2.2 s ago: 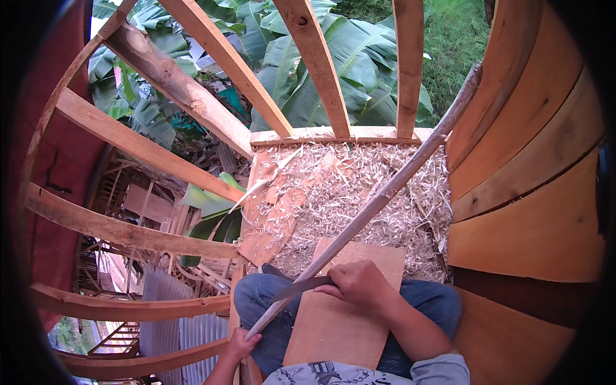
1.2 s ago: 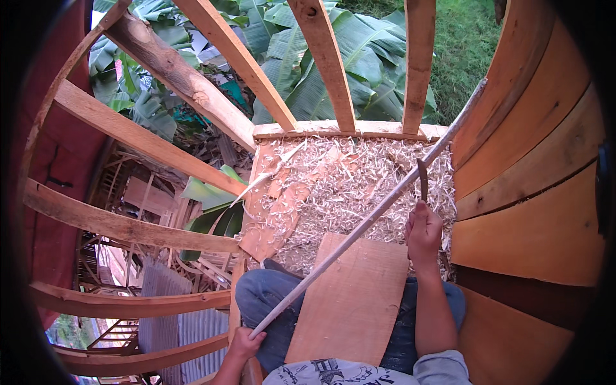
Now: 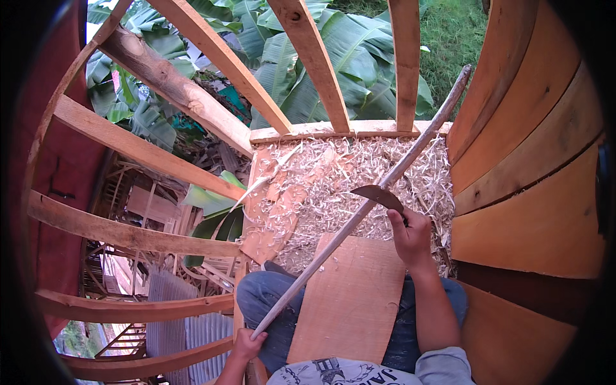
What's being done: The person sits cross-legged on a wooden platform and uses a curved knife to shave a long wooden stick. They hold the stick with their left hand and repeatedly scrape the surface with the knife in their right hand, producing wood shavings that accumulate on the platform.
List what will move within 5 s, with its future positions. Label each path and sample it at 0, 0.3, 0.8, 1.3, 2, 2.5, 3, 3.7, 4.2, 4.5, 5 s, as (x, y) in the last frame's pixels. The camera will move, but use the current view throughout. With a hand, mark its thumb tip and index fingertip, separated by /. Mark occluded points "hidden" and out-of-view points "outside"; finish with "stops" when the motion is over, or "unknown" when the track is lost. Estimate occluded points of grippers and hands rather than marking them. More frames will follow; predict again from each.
curved knife: (387, 199) (339, 241) (364, 220) (321, 268) (338, 246) (334, 249) (364, 214) (356, 220) (328, 251) (317, 271) (382, 194)
right hand: (387, 211)/(391, 220) (344, 251)/(358, 253) (363, 233)/(375, 243) (330, 274)/(348, 269) (345, 254)/(359, 256) (339, 258)/(358, 260) (361, 232)/(371, 242) (356, 234)/(366, 244) (337, 257)/(355, 261) (325, 274)/(344, 270) (381, 211)/(383, 224)

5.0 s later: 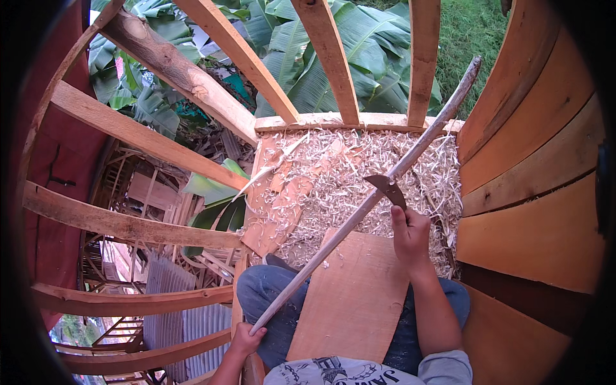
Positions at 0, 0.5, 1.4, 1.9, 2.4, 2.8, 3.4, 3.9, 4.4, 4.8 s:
curved knife: (392, 192) (329, 254) (393, 195) (347, 235) (374, 211) (328, 257) (352, 237) (390, 188) (477, 189) (334, 254)
right hand: (390, 208)/(391, 222) (339, 258)/(363, 263) (383, 219)/(391, 231) (352, 246)/(367, 248) (371, 226)/(380, 235) (337, 262)/(357, 261) (356, 245)/(371, 244) (388, 205)/(393, 220) (467, 189)/(457, 207) (353, 264)/(364, 260)

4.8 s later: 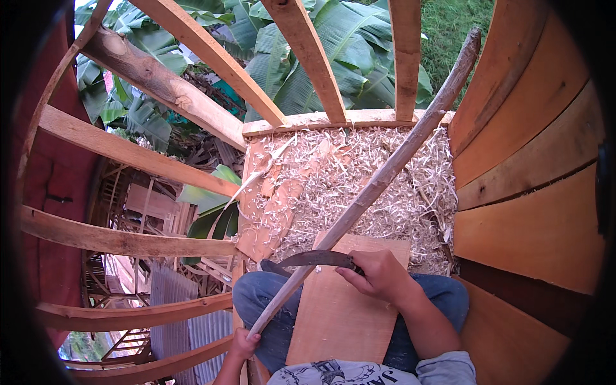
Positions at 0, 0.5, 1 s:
curved knife: (325, 258) (366, 210) (348, 228)
right hand: (344, 267)/(356, 263) (372, 229)/(382, 234) (355, 244)/(366, 245)

